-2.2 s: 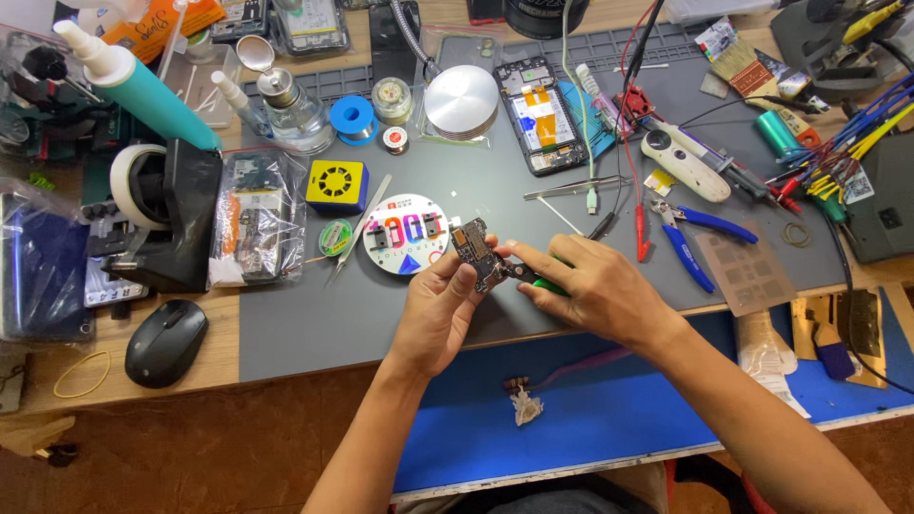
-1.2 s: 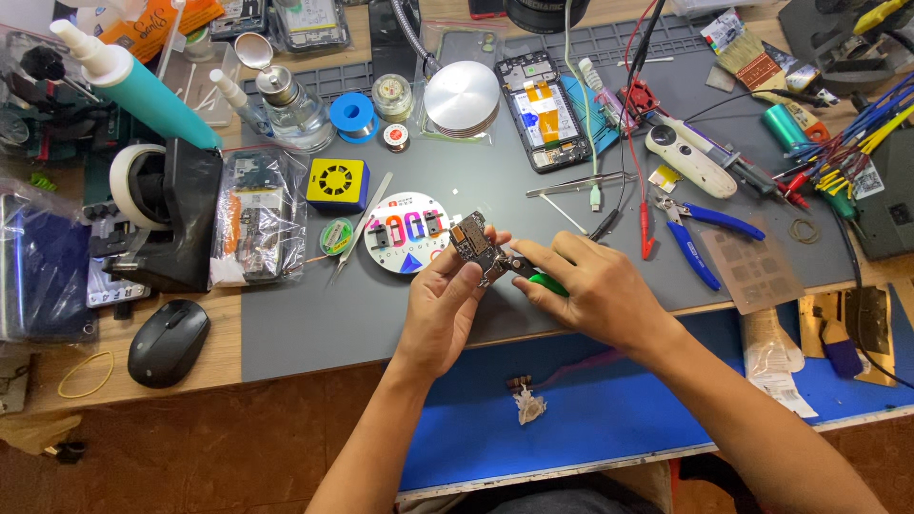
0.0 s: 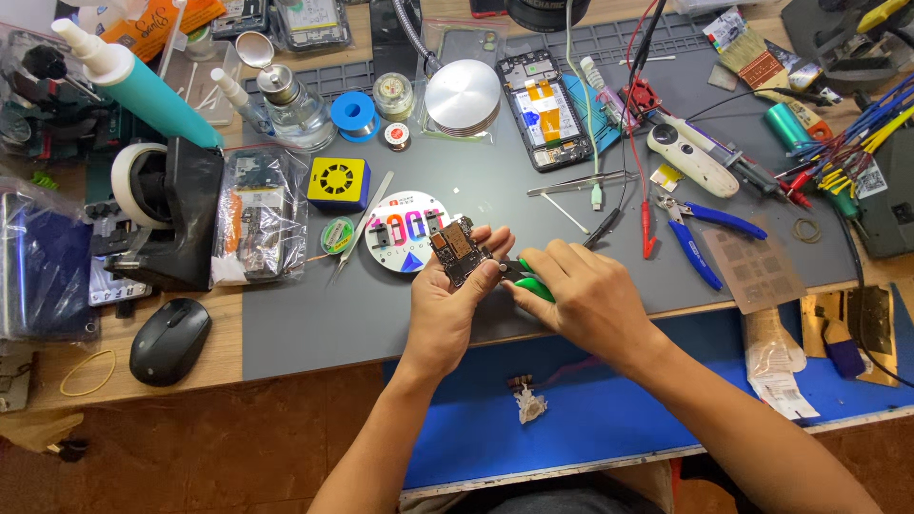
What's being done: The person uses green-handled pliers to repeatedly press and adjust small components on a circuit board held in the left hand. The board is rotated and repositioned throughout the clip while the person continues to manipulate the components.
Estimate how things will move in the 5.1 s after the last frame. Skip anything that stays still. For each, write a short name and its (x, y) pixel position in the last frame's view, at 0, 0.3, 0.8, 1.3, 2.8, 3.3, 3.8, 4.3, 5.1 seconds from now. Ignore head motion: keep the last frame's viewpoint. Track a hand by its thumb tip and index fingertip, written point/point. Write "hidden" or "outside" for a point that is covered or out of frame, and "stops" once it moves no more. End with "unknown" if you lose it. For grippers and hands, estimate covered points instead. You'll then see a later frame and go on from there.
small black circuit board: (460, 250) (457, 250) (450, 247) (448, 246) (499, 267) (473, 255) (463, 255) stops
green-handled pliers: (524, 278) (527, 278) (549, 269) (549, 269) hidden (555, 261) (593, 257) (519, 253) (501, 251)
left hand: (497, 262)/(490, 227) (494, 261)/(488, 227) (448, 242)/(471, 219) (446, 243)/(469, 220) (412, 244)/(455, 287) (460, 249)/(465, 240) (454, 248)/(463, 223) stops
right hand: (510, 286)/(527, 260) (511, 286)/(526, 265) (536, 278)/(547, 239) (537, 276)/(532, 239) (536, 260)/(534, 274) (554, 281)/(569, 234) (581, 236)/(577, 217) (513, 264)/(496, 223) (487, 256)/(483, 217)

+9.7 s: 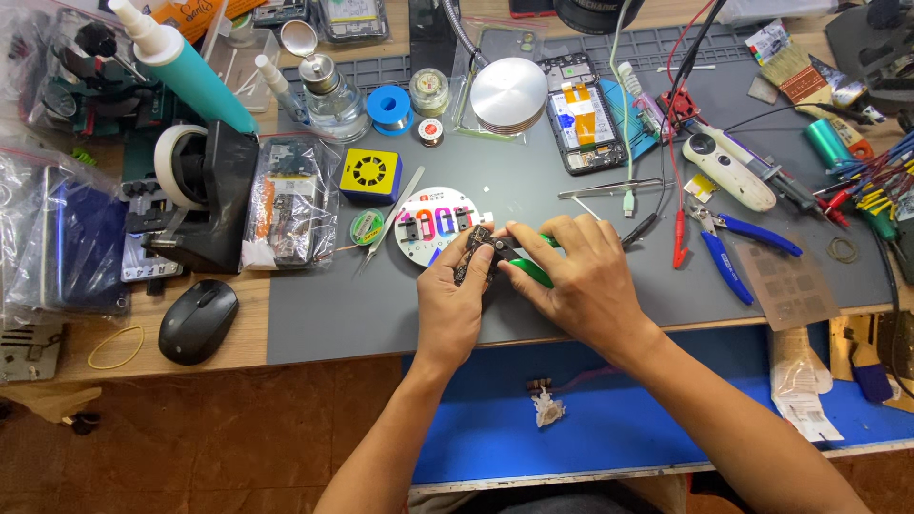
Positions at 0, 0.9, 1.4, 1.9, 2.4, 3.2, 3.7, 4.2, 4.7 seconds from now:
small black circuit board: (481, 251) (481, 250) (484, 252) (507, 273) (505, 262) (497, 251) (497, 253) (501, 254) (510, 259)
green-handled pliers: (526, 257) (525, 255) (533, 260) (595, 257) (577, 259) (571, 282) (568, 285) (561, 286) (577, 286)
left hand: (484, 245)/(484, 222) (487, 244)/(489, 221) (493, 246)/(497, 223) (517, 271)/(509, 245) (505, 261)/(508, 227) (466, 240)/(513, 236) (473, 242)/(516, 234) (480, 245)/(523, 248) (485, 248)/(526, 256)
right hand: (507, 261)/(511, 225) (508, 261)/(513, 221) (520, 262)/(525, 222) (556, 268)/(561, 230) (545, 270)/(547, 234) (564, 287)/(549, 248) (565, 287)/(547, 257) (565, 289)/(546, 266) (576, 295)/(557, 269)

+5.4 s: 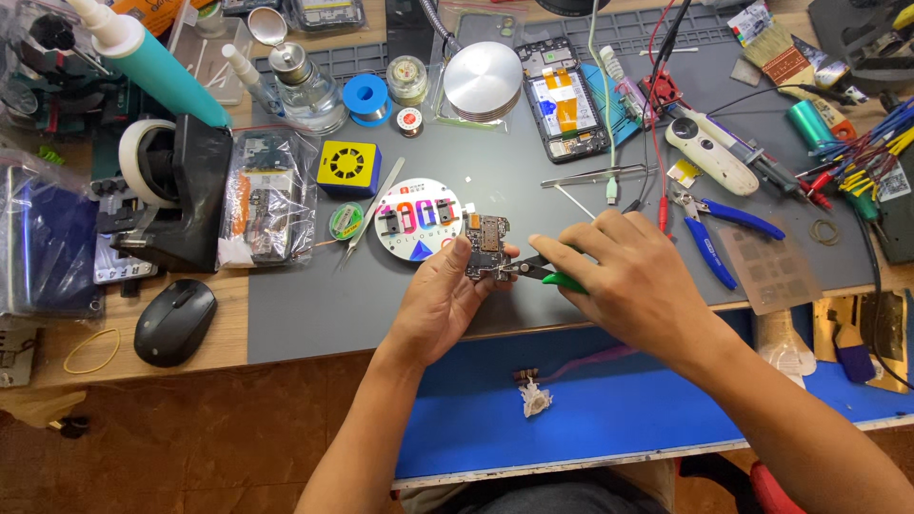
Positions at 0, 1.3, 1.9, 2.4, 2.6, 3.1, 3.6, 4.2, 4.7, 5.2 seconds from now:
green-handled pliers: (551, 274) (559, 271) (567, 255) (539, 249) (531, 245) (524, 243) stops
left hand: (460, 237)/(500, 237) (477, 247)/(498, 228) (486, 249)/(467, 238) (479, 240)/(488, 219) (477, 238)/(486, 216) (478, 240)/(485, 218) (477, 238)/(484, 212) stops
right hand: (558, 263)/(538, 242) (562, 273)/(542, 246) (556, 270)/(557, 228) (520, 255)/(534, 216) (510, 250)/(527, 213) (507, 247)/(521, 212) (504, 246)/(520, 216) (499, 248)/(517, 220) (502, 242)/(519, 208) (503, 243)/(518, 208)

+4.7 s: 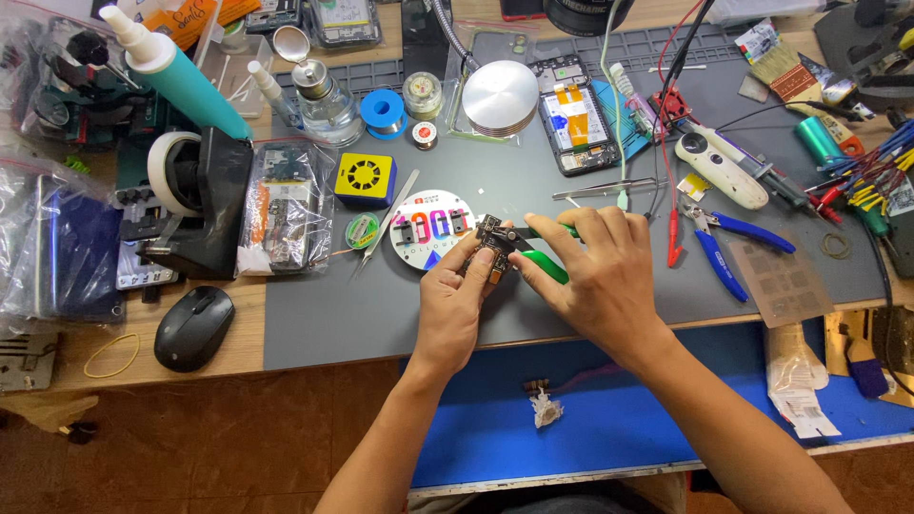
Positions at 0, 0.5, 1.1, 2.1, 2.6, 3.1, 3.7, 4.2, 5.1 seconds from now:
green-handled pliers: (534, 251) (534, 252) (533, 251) (530, 252) (529, 252) (528, 253) (527, 253) (526, 254) (592, 256)
right hand: (516, 252)/(533, 219) (517, 253)/(532, 219) (517, 253)/(529, 223) (511, 254)/(525, 221) (508, 255)/(524, 224) (509, 255)/(525, 226) (509, 256)/(523, 227) (511, 255)/(523, 229) (568, 266)/(586, 228)

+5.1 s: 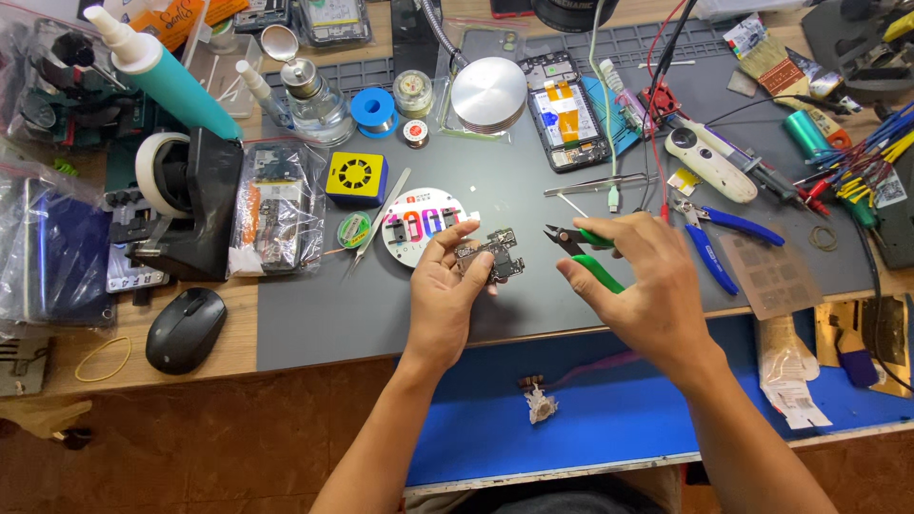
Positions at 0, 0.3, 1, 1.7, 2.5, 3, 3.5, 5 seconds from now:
small black circuit board: (490, 257) (494, 258) (484, 252) (482, 241) (482, 240) (482, 238) (481, 237) (500, 253)
green-handled pliers: (583, 253) (575, 263) (565, 280) (555, 273) (550, 270) (546, 275) (551, 270) (564, 274)
left hand: (486, 254)/(475, 226) (493, 256)/(473, 222) (478, 247)/(478, 238) (482, 249)/(471, 210) (484, 250)/(471, 207) (495, 256)/(495, 219) (492, 257)/(482, 215) (491, 250)/(486, 218)
right hand: (560, 263)/(577, 224) (556, 275)/(565, 235) (549, 290)/(553, 251) (541, 278)/(552, 246) (541, 273)/(549, 245) (535, 283)/(542, 254) (539, 278)/(537, 241) (542, 280)/(556, 241)

